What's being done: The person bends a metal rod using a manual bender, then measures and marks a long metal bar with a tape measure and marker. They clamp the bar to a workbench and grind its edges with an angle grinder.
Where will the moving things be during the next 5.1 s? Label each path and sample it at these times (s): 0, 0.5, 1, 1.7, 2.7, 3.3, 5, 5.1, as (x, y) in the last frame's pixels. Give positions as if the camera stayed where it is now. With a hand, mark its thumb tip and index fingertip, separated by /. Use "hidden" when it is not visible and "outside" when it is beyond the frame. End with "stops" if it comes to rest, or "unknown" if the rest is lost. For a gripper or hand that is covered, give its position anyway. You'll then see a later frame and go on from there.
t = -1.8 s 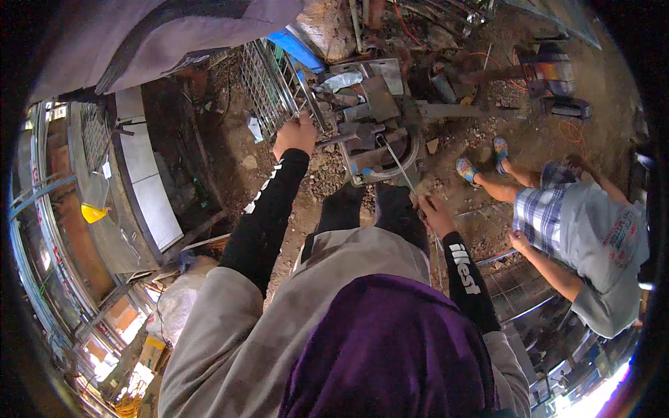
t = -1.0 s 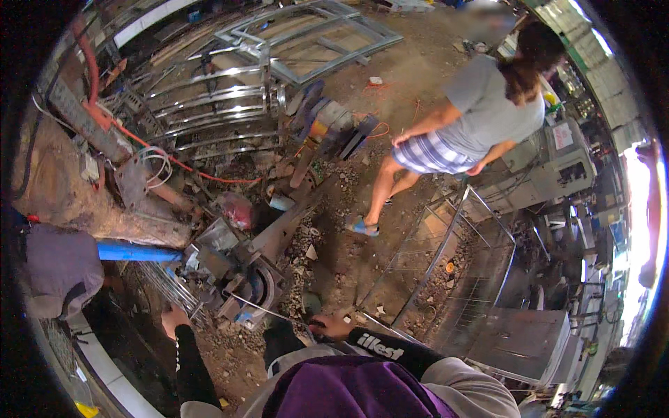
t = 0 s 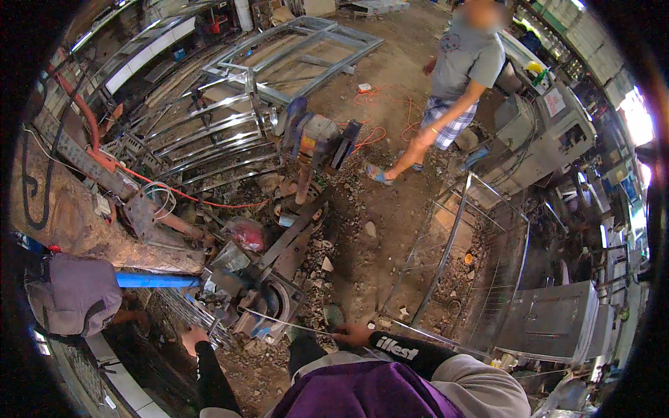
thin metal rod with hooked end: (291, 324) (285, 323) (296, 318) (276, 320) (303, 313) stops
metal lever handle of the bender: (215, 324) (214, 329) (214, 329) (214, 329) (224, 326) (234, 323) (226, 329) (226, 329)
left hand: (191, 324)/(189, 330) (189, 325)/(183, 330) (201, 323)/(194, 327) (187, 328)/(186, 329) (225, 329)/(217, 340) (235, 332)/(244, 345) (226, 338)/(222, 346) (224, 338)/(218, 345)
right hand: (332, 336)/(334, 331) (328, 333)/(327, 327) (336, 337)/(334, 321) (288, 323)/(289, 321) (344, 330)/(342, 325) (344, 330)/(343, 325) (348, 334)/(347, 329) (349, 334)/(348, 329)

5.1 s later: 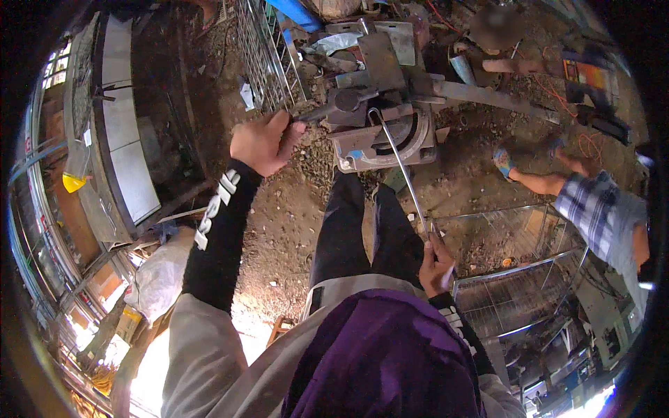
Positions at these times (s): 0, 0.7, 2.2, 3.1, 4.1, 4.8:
thin metal rod with hooked end: (405, 173) (399, 185) (394, 171) (372, 163) (403, 160) (403, 159)
metal lever handle of the bender: (314, 115) (305, 111) (298, 99) (281, 104) (300, 92) (306, 98)
left hand: (300, 125)/(281, 128) (275, 97)/(265, 102) (250, 88)/(239, 89) (252, 80)/(241, 91) (258, 66)/(255, 75) (259, 70)/(256, 78)
right hand: (429, 243)/(430, 234) (422, 240)/(421, 234) (404, 221)/(402, 212) (398, 221)/(395, 210) (424, 229)/(420, 232) (419, 193)/(420, 212)

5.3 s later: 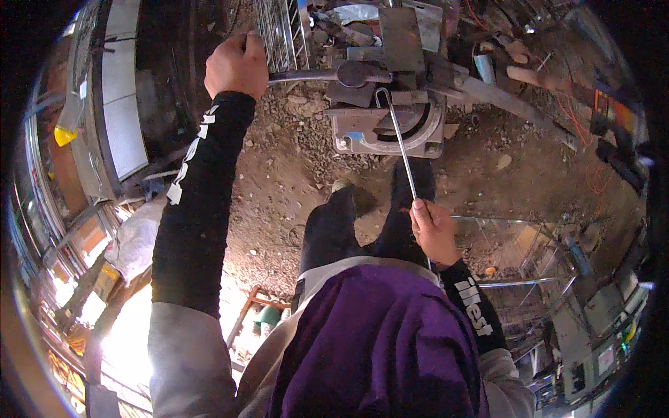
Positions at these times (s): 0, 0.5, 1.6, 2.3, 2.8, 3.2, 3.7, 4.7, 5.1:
left hand: (255, 35)/(249, 45) (255, 33)/(252, 49) (254, 35)/(250, 54) (255, 37)/(249, 55) (253, 39)/(248, 58) (245, 40)/(245, 54) (394, 156)/(428, 164) (401, 141)/(420, 164) (404, 141)/(423, 162)
right hand: (417, 201)/(416, 223) (420, 202)/(420, 224) (424, 201)/(426, 222) (428, 200)/(430, 220) (430, 201)/(432, 217) (425, 202)/(429, 220) (428, 205)/(424, 223) (447, 230)/(448, 242) (453, 226)/(455, 238)

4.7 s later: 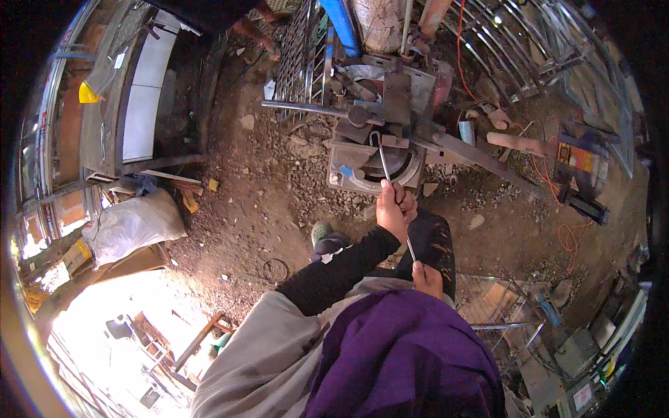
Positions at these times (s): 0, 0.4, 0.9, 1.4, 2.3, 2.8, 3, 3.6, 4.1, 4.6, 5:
thin metal rod with hooked end: (391, 194) (394, 192) (398, 192) (395, 194) (418, 206) (489, 189) (515, 182) (585, 238) (594, 354) (594, 323) (611, 289)
metal lever handle of the bender: (311, 108) (311, 108) (311, 108) (311, 108) (311, 108) (305, 105) (310, 134) stops
left hand: (384, 178)/(397, 199) (386, 179)/(399, 198) (388, 180)/(404, 196) (385, 181)/(401, 199) (413, 191)/(426, 197) (281, 109)/(268, 103) (304, 169)/(292, 169) (546, 169)/(534, 163) (638, 299)/(632, 288) (633, 299)/(620, 298) (641, 256)/(632, 258)
right hand: (416, 263)/(416, 277) (421, 260)/(423, 274) (429, 258)/(433, 273) (422, 263)/(426, 279) (426, 290)/(418, 306) (510, 279)/(504, 294) (524, 273)/(516, 284) (563, 325)/(557, 328) (562, 393)/(567, 393) (559, 343)/(562, 341) (588, 313)/(584, 309)

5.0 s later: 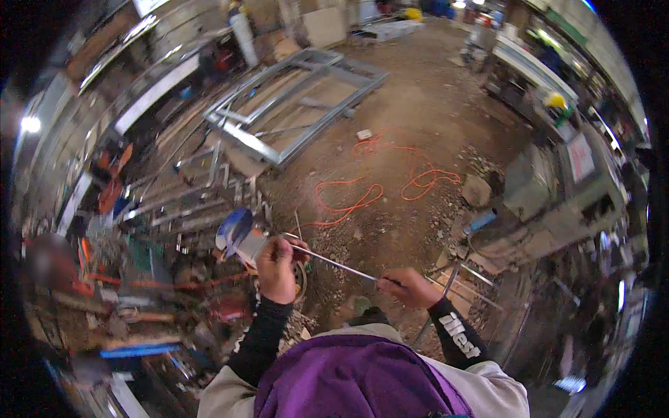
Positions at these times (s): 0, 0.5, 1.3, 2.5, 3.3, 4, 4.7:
thin metal rod with hooked end: (341, 266) (296, 338) (233, 381) (229, 369) (228, 370) (235, 368) (236, 368)
metal lever handle of the bender: (217, 386) (217, 386) (224, 343) (247, 379) (243, 384) (249, 380) (218, 381)
left hand: (283, 239)/(294, 246) (225, 408)/(224, 406) (204, 364)/(200, 361) (233, 398)/(232, 399) (228, 408)/(226, 406) (232, 405)/(232, 405) (185, 397)/(187, 392)
right hand: (382, 284)/(380, 285) (324, 328)/(329, 328) (251, 366)/(256, 363) (241, 347)/(243, 342) (242, 350)/(244, 344) (249, 352)/(253, 346) (247, 351)/(251, 345)

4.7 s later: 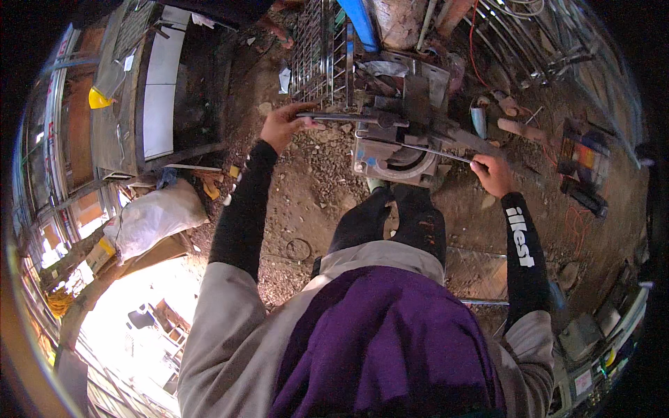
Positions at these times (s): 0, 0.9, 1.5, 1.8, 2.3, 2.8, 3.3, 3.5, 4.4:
metal lever handle of the bender: (337, 117) (347, 103) (351, 106) (344, 114) (341, 121) (338, 108) (339, 108) (352, 107) (356, 143)
left hand: (307, 111)/(315, 105) (299, 69)/(309, 74) (335, 89)/(328, 100) (313, 86)/(313, 106) (272, 117)/(292, 103) (284, 90)/(305, 75) (272, 91)/(291, 80) (337, 90)/(326, 79) (348, 152)/(330, 161)
right hand: (471, 163)/(475, 161) (478, 158)/(487, 153) (475, 157)/(489, 160) (470, 158)/(481, 157) (469, 162)/(479, 162) (468, 158)/(479, 159) (467, 157)/(478, 157) (469, 157)/(479, 157) (462, 155)/(472, 156)

